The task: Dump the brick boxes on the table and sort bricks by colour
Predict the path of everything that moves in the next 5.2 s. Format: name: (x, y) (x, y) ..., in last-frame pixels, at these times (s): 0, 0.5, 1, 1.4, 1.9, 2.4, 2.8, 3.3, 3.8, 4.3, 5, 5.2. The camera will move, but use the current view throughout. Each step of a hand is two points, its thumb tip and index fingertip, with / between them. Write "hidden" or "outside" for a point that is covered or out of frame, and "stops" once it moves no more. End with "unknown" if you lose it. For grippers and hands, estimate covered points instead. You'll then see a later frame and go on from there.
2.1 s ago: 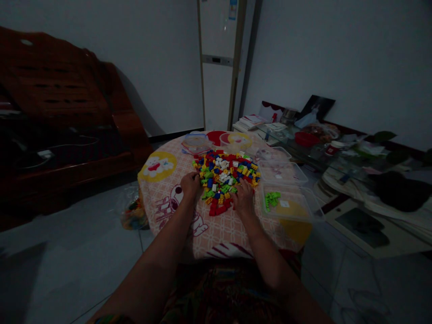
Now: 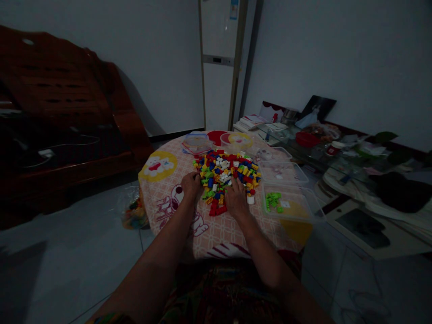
green toy brick: (229, 183) (233, 188) (231, 192) (233, 191) (274, 187) hidden hidden hidden hidden hidden hidden hidden
right hand: (227, 193)/(224, 191) (233, 194)/(227, 191) (232, 195)/(229, 191) (233, 193)/(231, 188) (272, 190)/(271, 183) (240, 192)/(236, 191) (239, 194)/(237, 189) (240, 190)/(237, 185) (265, 190)/(263, 185) (249, 191)/(245, 188) (229, 191)/(227, 186) (229, 190)/(228, 185)

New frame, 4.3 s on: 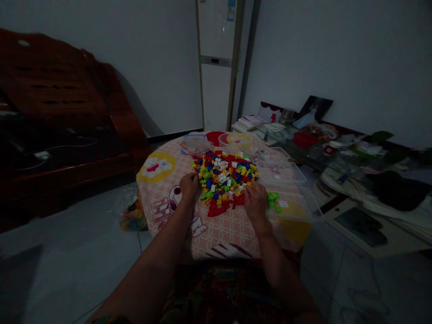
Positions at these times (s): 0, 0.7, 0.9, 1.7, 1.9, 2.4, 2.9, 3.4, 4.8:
right hand: (247, 191)/(243, 188) (228, 192)/(226, 186) (227, 191)/(227, 186) (258, 188)/(256, 185) (267, 189)/(266, 185) (201, 211)/(198, 205) (228, 190)/(224, 186) (223, 192)/(219, 184) (225, 195)/(222, 194)

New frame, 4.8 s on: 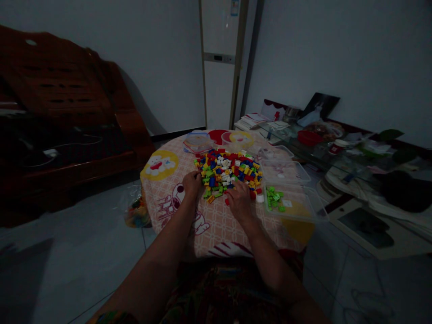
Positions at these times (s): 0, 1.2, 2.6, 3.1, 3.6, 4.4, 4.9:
right hand: (228, 193)/(225, 193) (252, 189)/(248, 188) (222, 193)/(218, 192) (249, 188)/(245, 183) (259, 187)/(255, 184) (210, 199)/(208, 198) (207, 200)/(206, 200)

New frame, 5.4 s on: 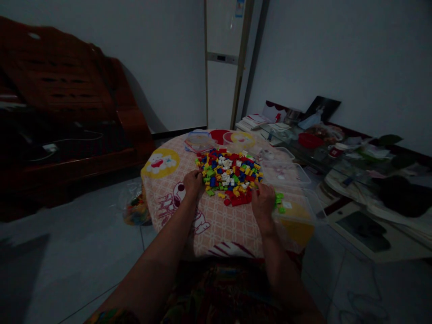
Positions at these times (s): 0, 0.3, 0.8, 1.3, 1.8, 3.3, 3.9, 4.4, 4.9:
green toy brick: (255, 186) (271, 188) hidden hidden hidden hidden hidden hidden hidden
green toy brick: hidden hidden hidden hidden hidden hidden hidden (227, 189) (272, 187)
right hand: (255, 188)/(251, 184) (272, 189)/(270, 184) (217, 193)/(216, 196) (213, 194)/(210, 195) (233, 191)/(230, 195) (224, 188)/(222, 187) (222, 191)/(222, 187) (229, 189)/(228, 188) (270, 187)/(268, 185)

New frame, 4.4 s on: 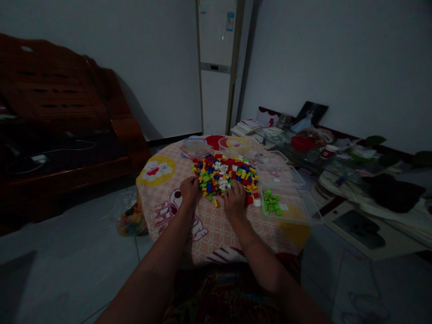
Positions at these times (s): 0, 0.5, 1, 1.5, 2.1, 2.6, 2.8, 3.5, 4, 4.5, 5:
green toy brick: (224, 193) (267, 190) hidden hidden hidden hidden hidden hidden hidden hidden hidden
green toy brick: hidden hidden hidden hidden (226, 196) (273, 194) (268, 192) hidden hidden hidden hidden
yellow toy brick: hidden hidden hidden hidden hidden hidden hidden hidden hidden (258, 175) (271, 173)
right hand: (226, 194)/(225, 193) (266, 190)/(264, 189) (239, 198)/(235, 198) (222, 196)/(222, 194) (227, 195)/(225, 195) (270, 192)/(267, 191) (267, 193)/(264, 190) (264, 176)/(260, 177) (256, 180)/(254, 178) (254, 180)/(253, 180) (268, 174)/(265, 174)

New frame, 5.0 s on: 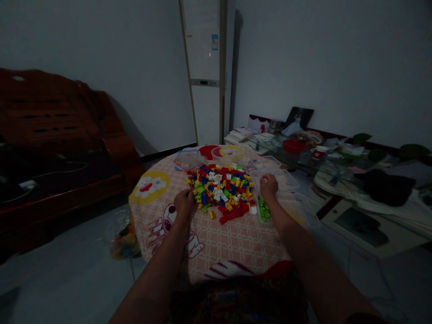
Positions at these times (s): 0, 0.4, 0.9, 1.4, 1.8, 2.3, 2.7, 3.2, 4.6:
yellow toy brick: hidden hidden (240, 184) (249, 179) (259, 183) hidden hidden hidden (263, 183)
right hand: (262, 180)/(260, 179) (250, 181)/(246, 180) (244, 188)/(237, 184) (251, 183)/(248, 178) (259, 183)/(258, 177) (252, 185)/(248, 182) (252, 183)/(249, 181) (255, 182)/(254, 180) (236, 184)/(233, 183)

